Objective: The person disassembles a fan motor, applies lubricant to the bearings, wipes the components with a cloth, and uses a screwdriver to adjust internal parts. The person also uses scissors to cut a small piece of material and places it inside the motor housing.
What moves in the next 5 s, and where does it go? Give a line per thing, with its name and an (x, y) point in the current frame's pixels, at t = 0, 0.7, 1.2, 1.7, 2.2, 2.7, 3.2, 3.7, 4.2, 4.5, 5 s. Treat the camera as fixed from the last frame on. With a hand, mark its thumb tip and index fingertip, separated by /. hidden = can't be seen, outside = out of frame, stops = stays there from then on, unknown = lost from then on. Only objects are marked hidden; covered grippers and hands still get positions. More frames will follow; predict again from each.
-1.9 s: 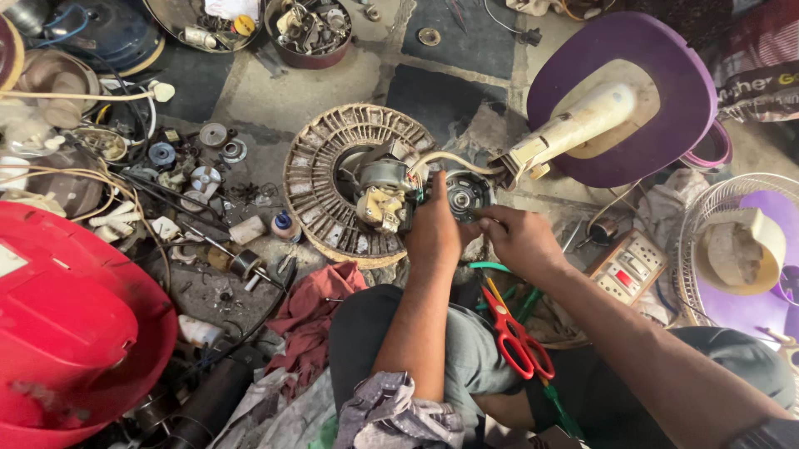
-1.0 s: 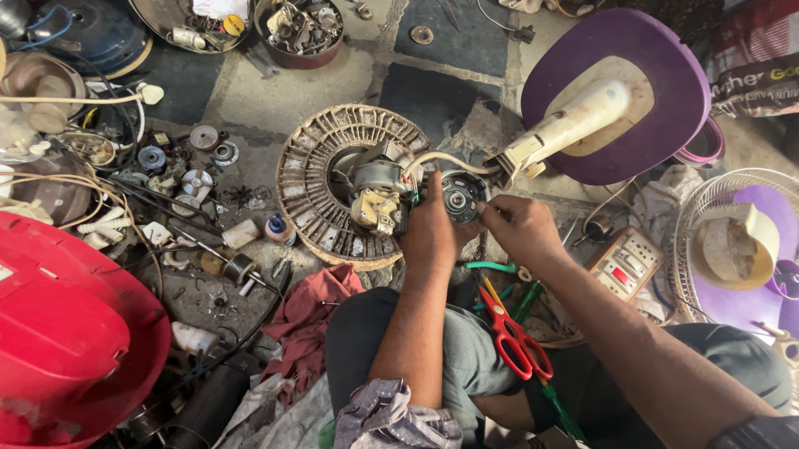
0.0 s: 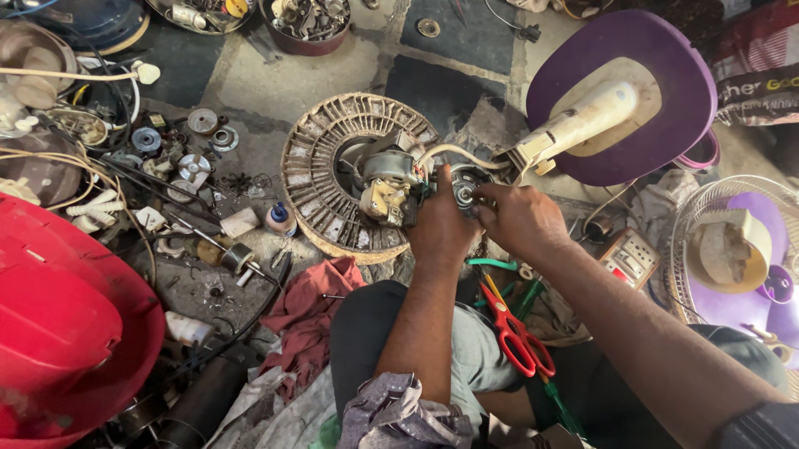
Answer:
right hand: (475, 210)/(472, 192) (468, 194)/(456, 188) (481, 203)/(467, 184) (466, 196)/(456, 182) (465, 186)/(455, 176) (475, 199)/(461, 178) (462, 189)/(453, 177) (470, 192)/(458, 175) (466, 194)/(458, 177) (465, 191)/(454, 188) (478, 197)/(463, 178)

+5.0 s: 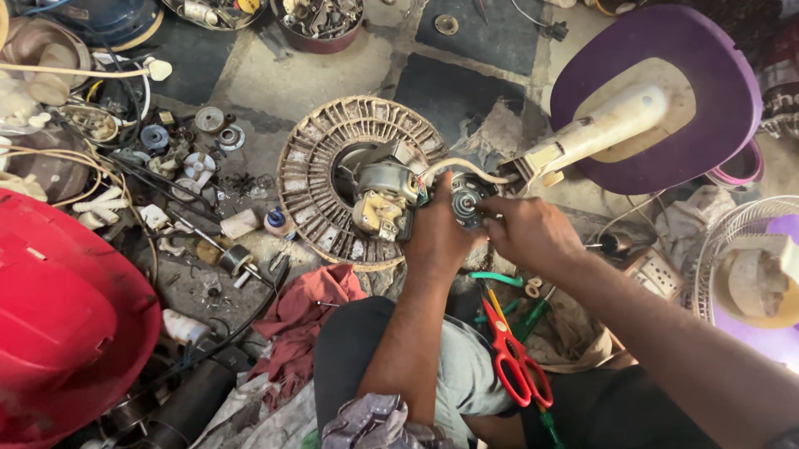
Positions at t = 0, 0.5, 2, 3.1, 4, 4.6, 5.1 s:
small yellow-handled screwdriver: hidden hidden hidden (588, 286) (593, 401) (600, 350) (581, 345)
left hand: (489, 235)/(445, 167) (487, 232)/(444, 176) (490, 233)/(443, 173) (487, 232)/(440, 164) (541, 382)/(541, 376) (508, 355)/(515, 334) (367, 329)/(370, 316)
right hand: (477, 215)/(463, 193) (463, 205)/(449, 194) (491, 195)/(477, 192) (584, 289)/(587, 271) (563, 392)/(572, 384) (588, 370)/(592, 329) (536, 344)/(536, 307)

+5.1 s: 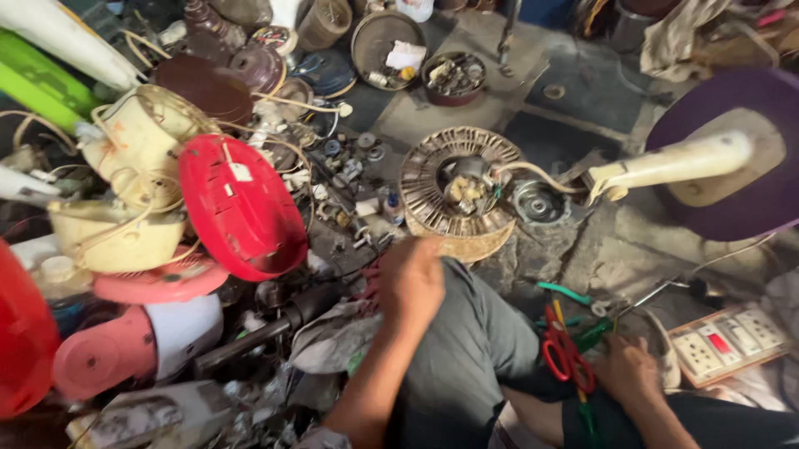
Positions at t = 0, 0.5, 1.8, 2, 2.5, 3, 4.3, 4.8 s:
small oil bottle with blue nozzle: (393, 206) (390, 203) (584, 226) stops
small yellow-handled screwdriver: (623, 338) (608, 334) (607, 342) stops
left hand: (435, 251)/(438, 238) (414, 203)/(384, 186) (534, 211)/(542, 226) (534, 214)/(544, 225) (535, 214)/(544, 224) (535, 214)/(544, 226) (538, 209)/(545, 220) (535, 219)/(539, 226)
right hand: (589, 347)/(595, 315) (604, 336)/(612, 312) (563, 227)/(596, 219) (562, 228)/(596, 220) (563, 226)/(595, 218) (560, 225)/(591, 217) (565, 228)/(598, 216) (564, 224)/(596, 213)

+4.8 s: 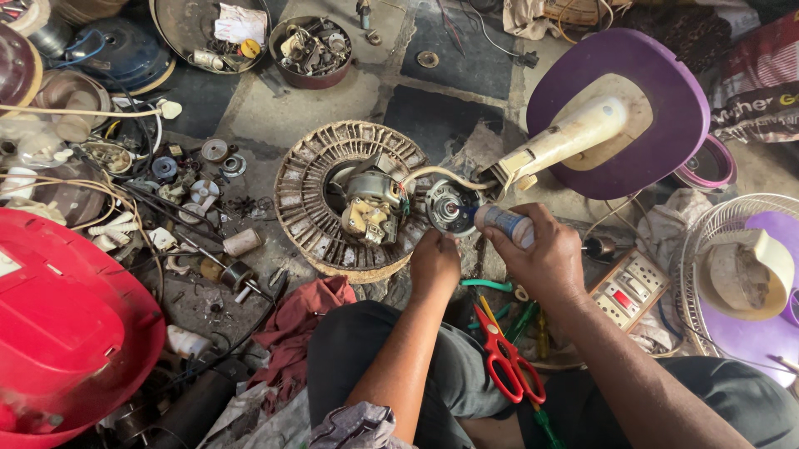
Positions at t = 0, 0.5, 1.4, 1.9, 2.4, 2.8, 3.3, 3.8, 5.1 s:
small oil bottle with blue nozzle: (504, 224) (504, 226) (498, 224) (499, 221) (504, 225) (505, 220) (565, 232) (626, 260) (503, 234)
right hand: (487, 232)/(515, 211) (487, 235)/(515, 213) (481, 234)/(506, 212) (483, 230)/(508, 209) (487, 235)/(512, 214) (490, 228)/(515, 209) (582, 236)/(568, 224) (619, 276)/(628, 248) (489, 245)/(509, 220)

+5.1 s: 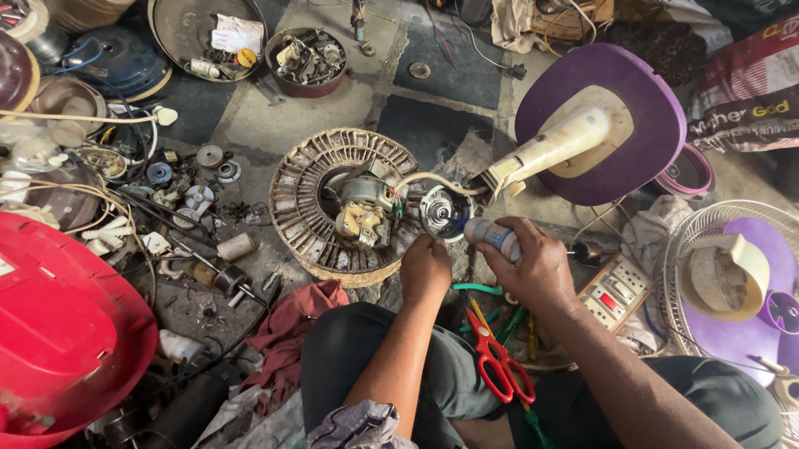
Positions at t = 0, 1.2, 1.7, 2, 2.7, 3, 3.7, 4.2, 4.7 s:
small oil bottle with blue nozzle: (492, 237) (519, 231) (621, 256) (576, 265) (489, 267) (478, 239) stops
left hand: (444, 233)/(441, 239) (444, 225)/(447, 237) (435, 223)/(444, 236) (476, 268)/(463, 263) (493, 284)/(488, 260) (494, 249)/(477, 233) (490, 270)/(460, 247) (478, 290)/(464, 275) (338, 180)/(323, 185)
right hand: (479, 247)/(498, 223) (515, 241)/(526, 224) (605, 267)/(618, 240) (553, 283)/(568, 254) (507, 309)/(517, 268) (581, 299)/(588, 268) (539, 331)/(536, 318) (538, 339)/(531, 317) (486, 245)/(483, 218)

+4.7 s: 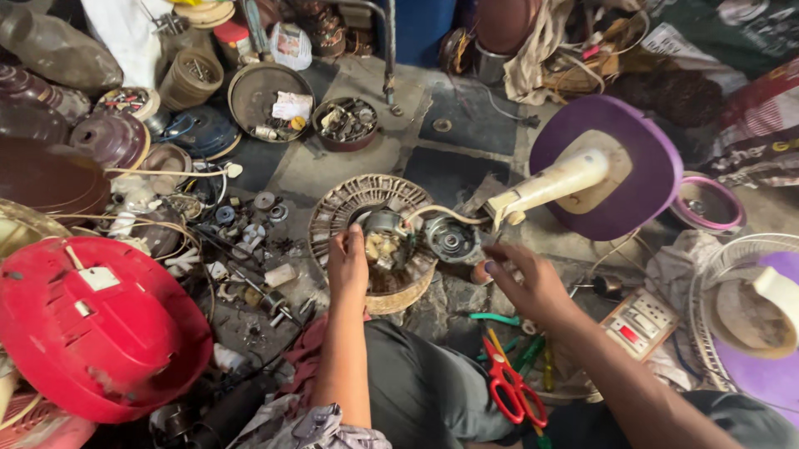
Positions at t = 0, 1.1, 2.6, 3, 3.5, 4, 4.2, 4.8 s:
metal motor housing with cream gearbox: (382, 237) (386, 234) (415, 263) (422, 283) (424, 292) (418, 279) stops
left hand: (360, 214)/(351, 220) (375, 232)/(361, 231) (432, 274)/(411, 278) (403, 279)/(412, 270) (405, 265)/(403, 277) (429, 309)/(404, 249) stops
right hand: (487, 268)/(485, 245) (410, 237)/(424, 216) (439, 236)/(449, 223) (438, 285)/(435, 279) (446, 289)/(425, 277) (522, 310)/(531, 285) (566, 365)/(584, 328) (517, 327)/(523, 312)

